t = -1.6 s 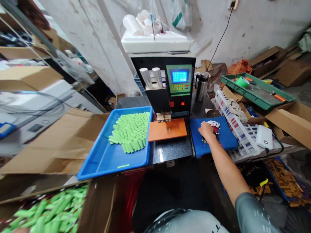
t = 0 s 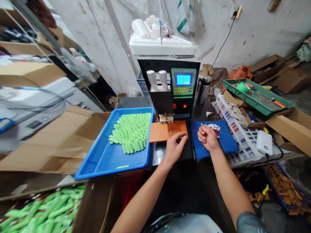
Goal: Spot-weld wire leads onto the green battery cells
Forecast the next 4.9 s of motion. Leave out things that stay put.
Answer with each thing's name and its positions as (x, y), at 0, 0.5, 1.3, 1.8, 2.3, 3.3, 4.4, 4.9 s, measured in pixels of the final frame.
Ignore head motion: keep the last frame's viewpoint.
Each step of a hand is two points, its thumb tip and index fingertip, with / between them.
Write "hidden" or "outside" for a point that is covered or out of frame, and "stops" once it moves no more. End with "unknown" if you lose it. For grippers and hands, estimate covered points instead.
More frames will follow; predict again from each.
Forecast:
green battery cell: hidden hidden hidden (116, 147) (116, 143) (169, 128) stops
red and black wire lead: (199, 131) (182, 138) (174, 148) (179, 147) (185, 143) (172, 126) stops
left hand: (187, 137)/(187, 134) (180, 142)/(181, 141) (137, 147)/(137, 146) (128, 148)/(120, 149) (126, 143)/(122, 144) (171, 130)/(171, 127) stops
right hand: (202, 128)/(202, 131) (187, 134)/(185, 137) (172, 146)/(175, 149) (177, 144)/(179, 147) (184, 140)/(185, 142) (171, 124)/(172, 126) stops

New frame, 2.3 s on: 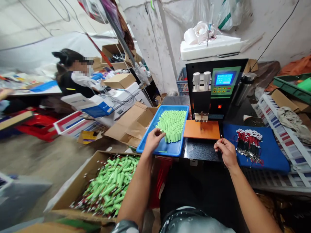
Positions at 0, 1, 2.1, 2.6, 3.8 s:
green battery cell: (161, 132) (202, 127) (201, 126) (201, 126) (205, 129)
red and black wire lead: (217, 145) (205, 125) (204, 124) (205, 124) (205, 138)
left hand: (168, 134)/(164, 133) (204, 129)/(204, 126) (203, 128)/(203, 126) (203, 128)/(203, 126) (206, 132)/(206, 132)
right hand: (216, 141)/(217, 144) (205, 123)/(205, 125) (204, 123)/(203, 124) (204, 123)/(203, 125) (201, 142)/(205, 146)

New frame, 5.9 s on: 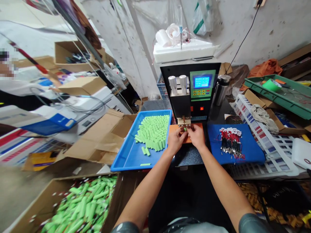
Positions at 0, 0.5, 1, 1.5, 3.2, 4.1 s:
right hand: (186, 127)/(187, 129) (187, 127)/(187, 129) (187, 127)/(187, 130) (186, 127)/(186, 128) (222, 138)/(221, 137) (208, 144)/(210, 145)

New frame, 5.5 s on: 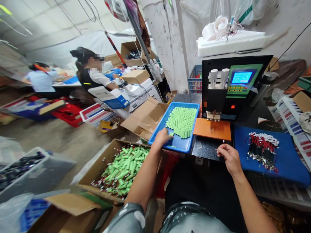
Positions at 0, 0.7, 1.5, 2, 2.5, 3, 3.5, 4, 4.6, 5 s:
green battery cell: (171, 134) hidden hidden hidden hidden (202, 124) (213, 125) stops
red and black wire lead: (221, 147) (225, 151) (227, 150) (225, 150) (225, 149) (229, 143) (217, 124) stops
left hand: (173, 137)/(169, 134) (172, 139)/(170, 137) (203, 121)/(203, 121) (203, 122)/(203, 121) (203, 122)/(203, 121) (204, 127)/(204, 127) (214, 128)/(214, 126) stops
right hand: (218, 148)/(219, 151) (223, 151)/(223, 153) (224, 151)/(225, 154) (223, 150)/(224, 154) (222, 150)/(223, 154) (226, 142)/(226, 146) (218, 123)/(219, 126) (215, 123)/(213, 123) stops

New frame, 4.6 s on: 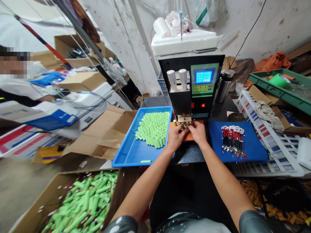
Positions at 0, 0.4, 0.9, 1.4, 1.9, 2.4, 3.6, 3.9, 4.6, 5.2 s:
green battery cell: (185, 126) (186, 127) (186, 126) (186, 127) (189, 131) (188, 133) (186, 127) stops
red and black wire lead: (189, 124) (189, 125) (189, 124) (190, 126) (190, 141) (191, 141) (190, 125) stops
left hand: (188, 129)/(188, 127) (188, 129)/(188, 127) (188, 129)/(188, 128) (189, 130)/(189, 128) (191, 134)/(191, 134) (191, 134)/(188, 130) stops
right hand: (188, 125)/(187, 125) (188, 125)/(187, 125) (188, 125)/(187, 125) (189, 125)/(189, 127) (187, 145)/(190, 146) (191, 143)/(193, 147) (190, 125)/(192, 128) (188, 124)/(189, 126) stops

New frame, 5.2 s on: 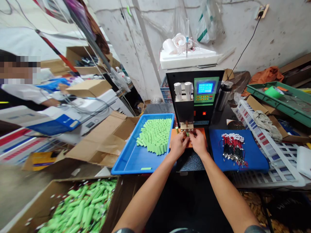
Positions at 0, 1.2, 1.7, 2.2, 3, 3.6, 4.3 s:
green battery cell: (188, 134) (185, 145) (117, 184) hidden hidden hidden hidden
green battery cell: (177, 130) (177, 130) (177, 130) (177, 130) (177, 130) (177, 130) (188, 135)
red and black wire lead: hidden hidden hidden (217, 137) (196, 148) (193, 149) (197, 139)
left hand: (188, 137)/(187, 137) (189, 148)/(187, 150) (122, 184)/(119, 178) (125, 182)/(122, 175) (195, 149)/(194, 152) (191, 151)/(189, 154) (190, 137)/(190, 137)
right hand: (189, 132)/(189, 133) (222, 141)/(221, 146) (221, 143)/(221, 144) (218, 136)/(219, 140) (200, 144)/(199, 149) (193, 150)/(194, 154) (198, 137)/(199, 139)

